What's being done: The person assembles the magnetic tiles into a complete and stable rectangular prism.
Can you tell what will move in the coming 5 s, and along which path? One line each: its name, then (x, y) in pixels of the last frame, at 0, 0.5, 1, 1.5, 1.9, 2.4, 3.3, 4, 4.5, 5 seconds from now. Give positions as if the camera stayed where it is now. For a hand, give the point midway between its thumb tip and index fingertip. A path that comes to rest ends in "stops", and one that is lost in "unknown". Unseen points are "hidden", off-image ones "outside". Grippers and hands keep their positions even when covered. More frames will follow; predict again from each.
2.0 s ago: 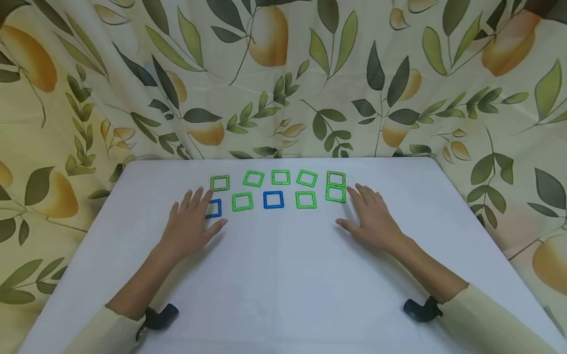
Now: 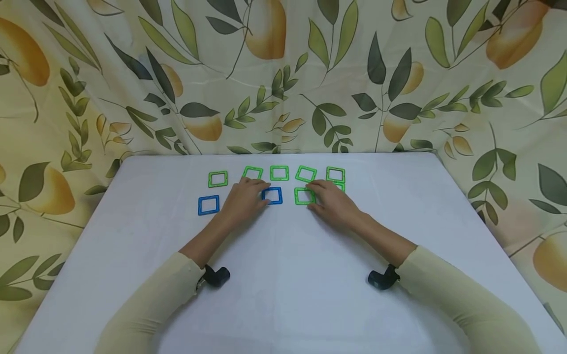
blue square magnetic tile: (272, 196) (274, 198) (278, 204) (280, 209) stops
green square magnetic tile: (305, 196) (305, 198) (304, 203) (304, 208) (303, 210) (303, 211) hidden (303, 212) stops
left hand: (280, 193) (283, 198) (286, 204) (288, 209) (289, 212) (291, 211) (291, 211) (262, 191) (251, 198) (253, 197)
right hand: (317, 196) (316, 198) (315, 203) (315, 208) stops

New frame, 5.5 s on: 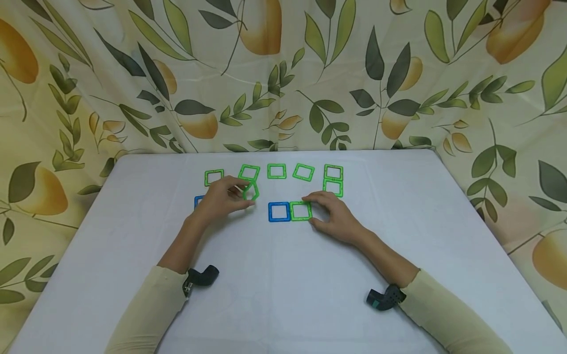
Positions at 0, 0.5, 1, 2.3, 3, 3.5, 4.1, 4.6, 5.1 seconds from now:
green square magnetic tile: (250, 192) (257, 196) (261, 201) (265, 203) stops
green square magnetic tile: (333, 187) (333, 187) (333, 187) (333, 187) (333, 187) (333, 187) (333, 191) (334, 200) (333, 205)
left hand: (262, 195) (269, 201) (271, 201) (277, 206) stops
right hand: (316, 210) (316, 210) (315, 210) (315, 210) (345, 185) (343, 185) (340, 189) (340, 195) (342, 204)

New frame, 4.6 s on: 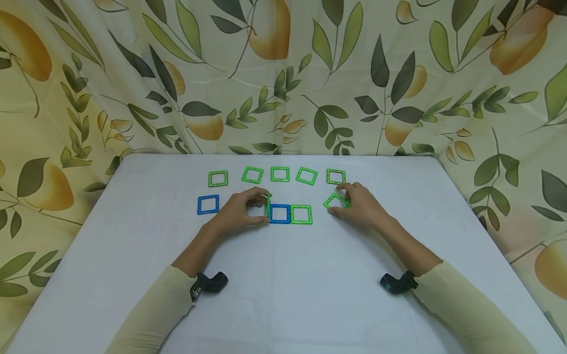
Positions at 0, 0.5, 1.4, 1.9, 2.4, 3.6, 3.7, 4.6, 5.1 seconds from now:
green square magnetic tile: (337, 204) (336, 208) (339, 210) (342, 207) (340, 206) (308, 208) (306, 209) (289, 212) (286, 212)
right hand: (343, 199) (344, 208) (349, 210) (352, 213) (351, 212) (318, 213) (315, 214) (300, 217) (297, 216)

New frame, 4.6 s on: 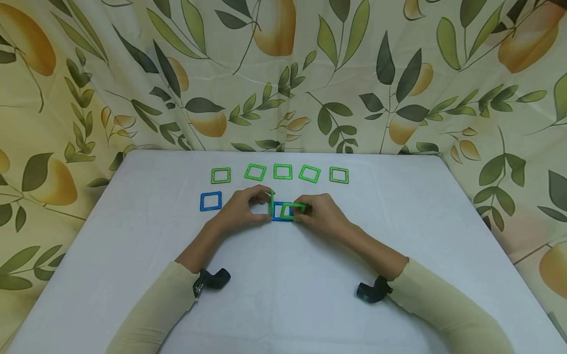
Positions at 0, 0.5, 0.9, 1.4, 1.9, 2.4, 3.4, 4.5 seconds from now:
right hand: (303, 215) (300, 214) (297, 214) (296, 215) (295, 216) (296, 217) (322, 205) (346, 176)

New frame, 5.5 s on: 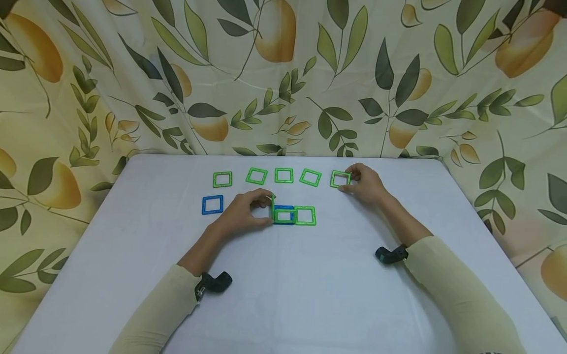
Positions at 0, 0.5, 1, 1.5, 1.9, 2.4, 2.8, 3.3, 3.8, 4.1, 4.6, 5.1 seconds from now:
green square magnetic tile: (340, 179) (341, 181) (339, 183) (334, 191) (329, 197) (321, 208) (316, 212) (313, 215) (307, 216) (308, 216) (309, 217) (307, 222)
right hand: (354, 180) (357, 181) (357, 185) (352, 192) (346, 199) (337, 209) (333, 214) (329, 216) (326, 218) (324, 219) (323, 219) (316, 227)

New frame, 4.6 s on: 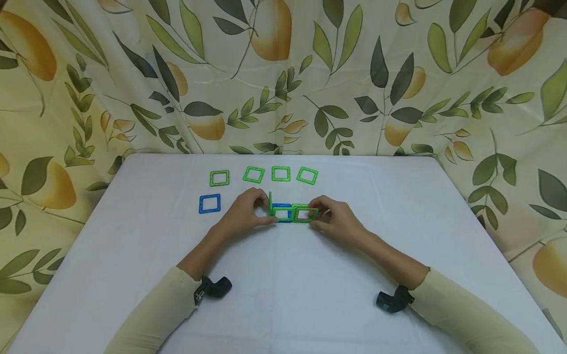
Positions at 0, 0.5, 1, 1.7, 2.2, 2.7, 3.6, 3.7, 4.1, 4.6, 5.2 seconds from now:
green square magnetic tile: (303, 213) (304, 219) (302, 229) (291, 237) stops
green square magnetic tile: (270, 204) (273, 201) (281, 198) (290, 200) stops
green square magnetic tile: (307, 214) (304, 220) (297, 229) (280, 233) stops
left hand: (283, 214) (285, 213) (287, 208) (291, 203) stops
right hand: (319, 217) (313, 225) (305, 235) (296, 246) (295, 247) (294, 245) (310, 213) (312, 209) (317, 197) (324, 187) (327, 179)

